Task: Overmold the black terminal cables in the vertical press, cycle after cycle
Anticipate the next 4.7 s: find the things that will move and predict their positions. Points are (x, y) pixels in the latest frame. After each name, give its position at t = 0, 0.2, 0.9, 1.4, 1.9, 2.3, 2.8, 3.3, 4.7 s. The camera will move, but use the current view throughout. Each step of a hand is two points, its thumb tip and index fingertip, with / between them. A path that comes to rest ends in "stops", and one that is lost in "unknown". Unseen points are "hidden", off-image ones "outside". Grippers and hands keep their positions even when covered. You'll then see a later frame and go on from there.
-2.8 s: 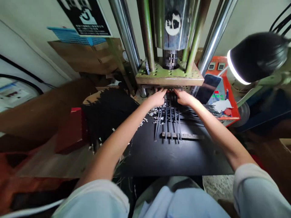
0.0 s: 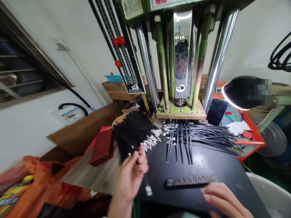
slotted metal fixture bar: (192, 181) (192, 181) (192, 181) (192, 181) (193, 177) (194, 177) (189, 177) (190, 179) (184, 176)
bunch of black terminal cables: (142, 167) (163, 159) (170, 164) (165, 187) (193, 192) (191, 197) (186, 199) (193, 202) (195, 187)
left hand: (143, 151)/(143, 148) (176, 161)/(175, 163) (188, 182)/(191, 185) (168, 187)/(175, 189) (186, 185)/(189, 188) (184, 181)/(190, 183) (179, 179)/(182, 184) (178, 181)/(181, 179) (195, 119)/(193, 119)
right hand: (211, 209)/(203, 196) (175, 185)/(165, 174) (184, 183)/(178, 165) (226, 182)/(226, 178) (202, 187)/(197, 190) (200, 185)/(196, 189) (194, 184)/(191, 186) (199, 179)/(196, 184) (208, 175)/(199, 175)

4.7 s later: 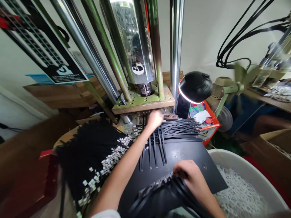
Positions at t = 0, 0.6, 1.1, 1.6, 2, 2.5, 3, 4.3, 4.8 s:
slotted metal fixture bar: (159, 183) (166, 182) (166, 182) (166, 182) (166, 182) (166, 182) (166, 182) (150, 118) (152, 115)
slotted metal fixture bar: hidden hidden (150, 116) (130, 131) (153, 143) (167, 157) (173, 157) (165, 170) (165, 170)
bunch of black terminal cables: (154, 147) (162, 138) (167, 133) (168, 135) (159, 139) hidden hidden hidden hidden
bunch of black terminal cables: (168, 194) (169, 217) (169, 217) (169, 217) (169, 217) (169, 217) (169, 217) (157, 146) (155, 141)

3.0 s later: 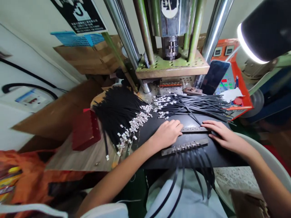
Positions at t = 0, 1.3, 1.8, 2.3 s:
slotted metal fixture bar: (185, 147) (170, 89) (171, 88) (172, 86)
slotted metal fixture bar: (191, 129) (183, 137) stops
bunch of black terminal cables: (189, 179) (178, 116) (173, 114) (173, 116)
left hand: (181, 134)/(181, 129) (155, 97)/(157, 94) (158, 85)/(157, 85) (169, 90)/(171, 86)
right hand: (210, 134)/(202, 127) (189, 89)/(183, 86) (184, 78)/(181, 73) (175, 89)/(173, 85)

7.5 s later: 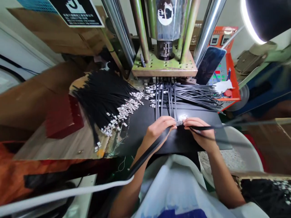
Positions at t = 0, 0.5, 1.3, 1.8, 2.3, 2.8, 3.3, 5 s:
slotted metal fixture bar: (180, 123) (179, 123) (178, 124) (171, 124) (177, 125) (177, 123) (178, 126) (178, 126)
bunch of black terminal cables: (177, 133) (183, 141) (181, 140) (178, 145) (179, 146) (179, 145) (182, 145) (182, 145)
large bundle of overmolded black cables: (189, 95) (189, 95) (189, 95) (189, 95) (189, 95) (189, 95) (186, 93) (268, 141)
left hand: (174, 128)/(179, 126) (176, 125)/(177, 129) (170, 128)/(176, 129) (153, 122)/(155, 121) (164, 128)/(170, 128) (165, 126)/(169, 121) (154, 90)/(155, 86) unknown
right hand: (190, 129)/(185, 129) (186, 125)/(180, 126) (188, 125)/(182, 125) (189, 125)/(182, 127) (189, 122)/(187, 125) (192, 124)/(186, 125) (186, 107)/(193, 84) outside

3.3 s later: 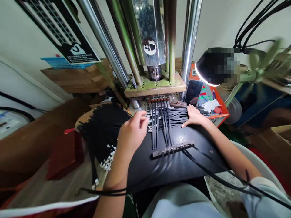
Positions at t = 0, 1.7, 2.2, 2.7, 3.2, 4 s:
slotted metal fixture bar: (159, 101) hidden hidden hidden (132, 114) (172, 133)
bunch of black terminal cables: (161, 127) hidden hidden hidden (175, 110) (186, 110)
large bundle of overmolded black cables: (180, 115) (263, 157) outside hidden hidden hidden
right hand: (181, 128)/(184, 107) outside outside (234, 149)/(231, 138) (172, 107)/(169, 104) (170, 125)/(171, 121)

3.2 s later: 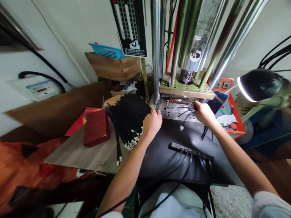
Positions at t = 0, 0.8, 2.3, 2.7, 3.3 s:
slotted metal fixture bar: (158, 107) (187, 135) (188, 136) stops
slotted metal fixture bar: (192, 152) (192, 152) (179, 103) (180, 102) hidden
bunch of black terminal cables: (196, 114) (207, 116) stops
bunch of black terminal cables: (189, 179) (189, 179) (181, 126) stops
left hand: (159, 112)/(156, 115) (180, 135)/(178, 133) unknown
right hand: (195, 110)/(192, 107) (187, 126)/(188, 123) (184, 99)/(184, 96) (181, 105)/(180, 101) (184, 103)/(183, 101)

